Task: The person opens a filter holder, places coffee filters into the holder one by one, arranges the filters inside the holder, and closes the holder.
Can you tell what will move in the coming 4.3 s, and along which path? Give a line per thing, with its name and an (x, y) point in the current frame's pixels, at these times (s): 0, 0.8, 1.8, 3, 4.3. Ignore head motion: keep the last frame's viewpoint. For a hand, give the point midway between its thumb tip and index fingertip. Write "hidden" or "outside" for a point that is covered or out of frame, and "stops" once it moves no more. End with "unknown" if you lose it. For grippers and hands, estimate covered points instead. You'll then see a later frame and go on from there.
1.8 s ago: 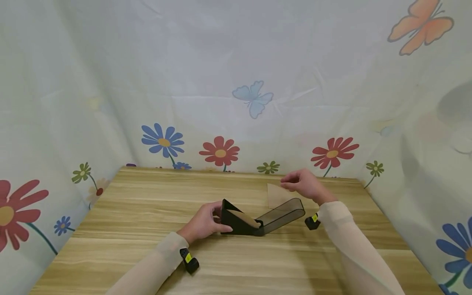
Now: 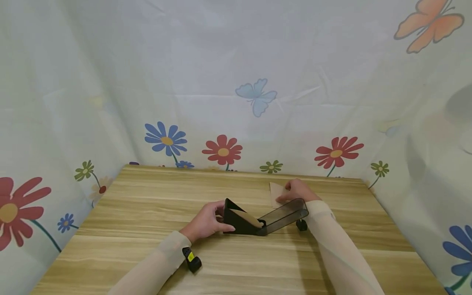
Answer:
brown paper coffee filter: (280, 194) (280, 192) (281, 192) (284, 191) (280, 180)
right hand: (283, 192) (283, 191) (284, 189) (292, 188) (290, 177)

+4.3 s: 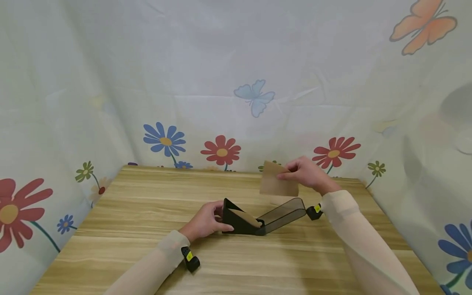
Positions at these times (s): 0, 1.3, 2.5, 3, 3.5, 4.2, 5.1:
brown paper coffee filter: (278, 180) (258, 194) (249, 204) (247, 207) (246, 207) (244, 209) (244, 211)
right hand: (288, 177) (264, 191) (252, 203) (249, 207) (248, 208) (246, 211) (248, 214)

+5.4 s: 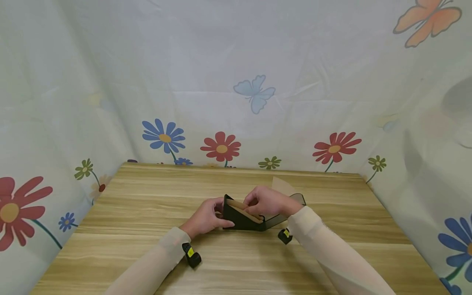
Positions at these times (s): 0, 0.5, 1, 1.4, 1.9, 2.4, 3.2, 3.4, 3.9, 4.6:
right hand: (249, 211) (247, 211) (250, 211) (248, 209) (259, 188) (283, 174) (287, 185) stops

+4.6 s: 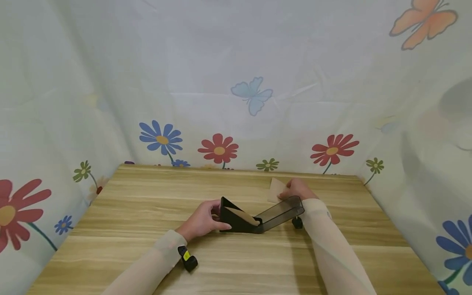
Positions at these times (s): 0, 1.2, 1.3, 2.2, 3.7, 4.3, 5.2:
brown paper coffee filter: (279, 191) (280, 192) (280, 192) (280, 188) (264, 181) (256, 191) (245, 203)
right hand: (285, 190) (284, 188) (284, 189) (286, 183) (270, 176) (261, 184) (250, 198)

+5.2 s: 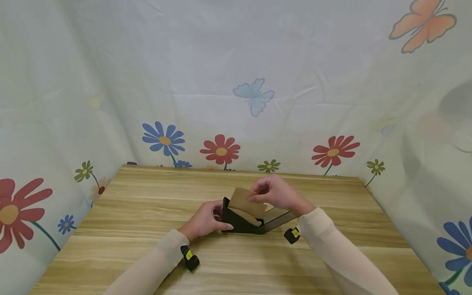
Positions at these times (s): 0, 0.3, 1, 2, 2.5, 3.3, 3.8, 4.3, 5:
brown paper coffee filter: (248, 203) (248, 206) (246, 207) (244, 209) (243, 211) (242, 213) (243, 214) hidden hidden
right hand: (253, 198) (252, 200) (250, 206) (246, 210) (245, 213) (243, 219) (242, 219) (250, 208) (284, 194)

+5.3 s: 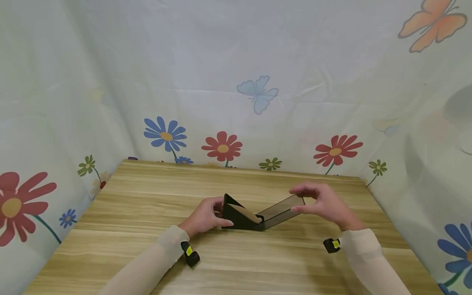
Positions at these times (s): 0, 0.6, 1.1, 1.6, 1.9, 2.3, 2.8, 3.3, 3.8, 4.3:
right hand: (293, 198) (298, 201) (296, 199) (280, 194) (264, 192) (246, 193) (236, 194) (232, 196) stops

